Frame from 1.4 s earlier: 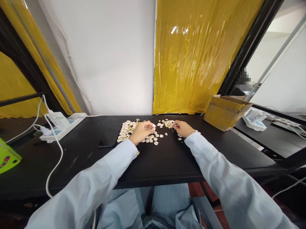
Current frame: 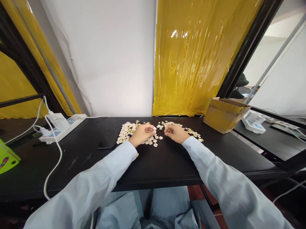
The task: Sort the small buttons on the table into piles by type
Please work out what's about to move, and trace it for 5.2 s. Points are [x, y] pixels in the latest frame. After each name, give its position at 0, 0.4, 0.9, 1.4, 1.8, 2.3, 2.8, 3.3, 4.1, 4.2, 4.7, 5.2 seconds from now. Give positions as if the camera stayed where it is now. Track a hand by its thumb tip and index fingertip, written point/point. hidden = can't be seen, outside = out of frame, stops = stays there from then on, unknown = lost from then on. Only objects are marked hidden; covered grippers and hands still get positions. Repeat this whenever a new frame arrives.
small white button: hidden [161, 131] [159, 133] [166, 134] [165, 137] stops
left hand: [157, 134]/[156, 131] [160, 135]/[158, 131] [161, 136]/[158, 133] [117, 124]/[114, 117] [122, 131]/[114, 121] [120, 133]/[112, 122] [110, 139]/[110, 124] [107, 130]/[111, 131] [109, 135]/[110, 129] [109, 136]/[110, 128] [108, 140]/[111, 129] [108, 136]/[110, 128]

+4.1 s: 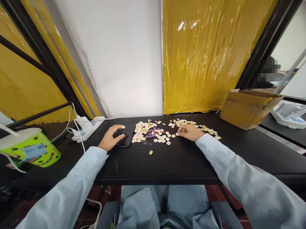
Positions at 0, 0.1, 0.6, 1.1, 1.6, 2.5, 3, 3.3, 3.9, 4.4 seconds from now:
left hand: [124, 134]/[125, 128] [125, 135]/[125, 128] [124, 138]/[125, 128] [124, 135]/[125, 127] [128, 133]/[125, 126] [119, 126]/[123, 128] [121, 129]/[118, 127] [121, 129]/[117, 128] [122, 129]/[119, 128] [123, 129]/[119, 127]

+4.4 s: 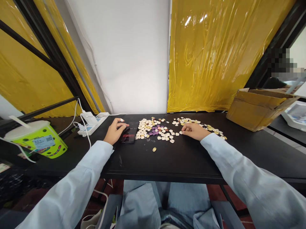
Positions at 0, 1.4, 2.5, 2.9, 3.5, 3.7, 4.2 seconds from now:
small white button: hidden hidden [172, 124] [173, 123] [178, 123] [178, 123] hidden
left hand: [127, 125]/[124, 123] [159, 127]/[167, 126] [173, 126]/[173, 126] [172, 124]/[175, 123] [170, 126]/[172, 122] [167, 125]/[172, 124] [168, 130]/[171, 130]
right hand: [183, 133]/[183, 132] [169, 132]/[166, 129] [172, 125]/[172, 123] [172, 125]/[176, 122] [180, 127]/[179, 124] [180, 126]/[179, 124] [177, 126]/[173, 126]

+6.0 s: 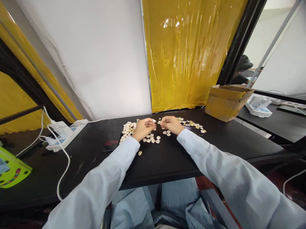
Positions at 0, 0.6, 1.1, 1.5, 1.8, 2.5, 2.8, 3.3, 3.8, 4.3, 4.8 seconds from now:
left hand: [156, 128]/[156, 123] [158, 133]/[159, 131] [153, 130]/[157, 130] [153, 129]/[156, 129] [157, 127]/[157, 124] [157, 128]/[155, 126] [156, 126]/[155, 126] [149, 128]/[153, 126] [149, 133]/[151, 132] [148, 133]/[153, 129] [159, 129]/[157, 122]
right hand: [161, 124]/[162, 126] [163, 127]/[163, 127] [162, 135]/[160, 133] [161, 130]/[161, 132] [159, 125]/[158, 126] [157, 127]/[158, 127] [161, 125]/[160, 127] [166, 126]/[165, 126] [168, 133]/[168, 133] [162, 129]/[162, 131] [158, 127]/[158, 128]

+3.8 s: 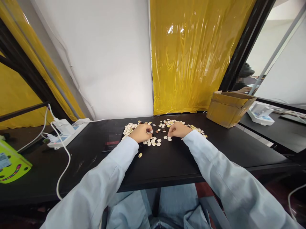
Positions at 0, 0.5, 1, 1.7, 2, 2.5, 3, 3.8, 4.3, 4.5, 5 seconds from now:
small white button: hidden hidden hidden hidden [164, 136] [160, 127] [165, 124] hidden hidden hidden hidden
left hand: [150, 135]/[152, 134] [149, 135]/[154, 131] [161, 132]/[158, 125] [153, 134]/[155, 130] [153, 131]/[156, 129] [160, 132]/[161, 131] [157, 129]/[157, 129] [156, 133]/[160, 135] [161, 132]/[161, 132] [159, 129]/[159, 132] [158, 130]/[158, 131]
right hand: [169, 136]/[169, 136] [163, 132]/[163, 133] [159, 129]/[160, 131] [165, 133]/[168, 134] [165, 138]/[167, 137] [161, 131]/[162, 131] [164, 125]/[165, 127] [168, 135]/[170, 134] [159, 130]/[161, 130] [160, 130]/[161, 129] [162, 129]/[163, 128]

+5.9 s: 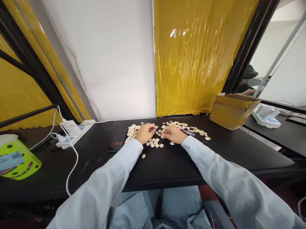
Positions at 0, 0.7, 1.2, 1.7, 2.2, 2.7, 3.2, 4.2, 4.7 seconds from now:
small white button: [162, 134] [162, 129] [168, 134] hidden hidden hidden hidden hidden hidden
small white button: [172, 143] [172, 143] [172, 143] [170, 141] [165, 129] [163, 129] [164, 128] hidden hidden
small white button: hidden hidden hidden hidden hidden hidden [161, 145] [162, 141] [164, 128]
left hand: [155, 130]/[157, 130] [162, 131]/[161, 133] [157, 131]/[158, 132] [157, 131]/[158, 132] [159, 131]/[160, 130] [163, 129]/[164, 132] [162, 129]/[163, 131] [158, 130]/[159, 129] [161, 131]/[161, 131]
right hand: [162, 136]/[161, 136] [163, 128]/[164, 129] [167, 134]/[168, 134] [169, 141]/[168, 138] [166, 132]/[167, 132] [162, 133]/[164, 131] [163, 128]/[165, 130] [161, 141]/[163, 141] [167, 131]/[166, 131]

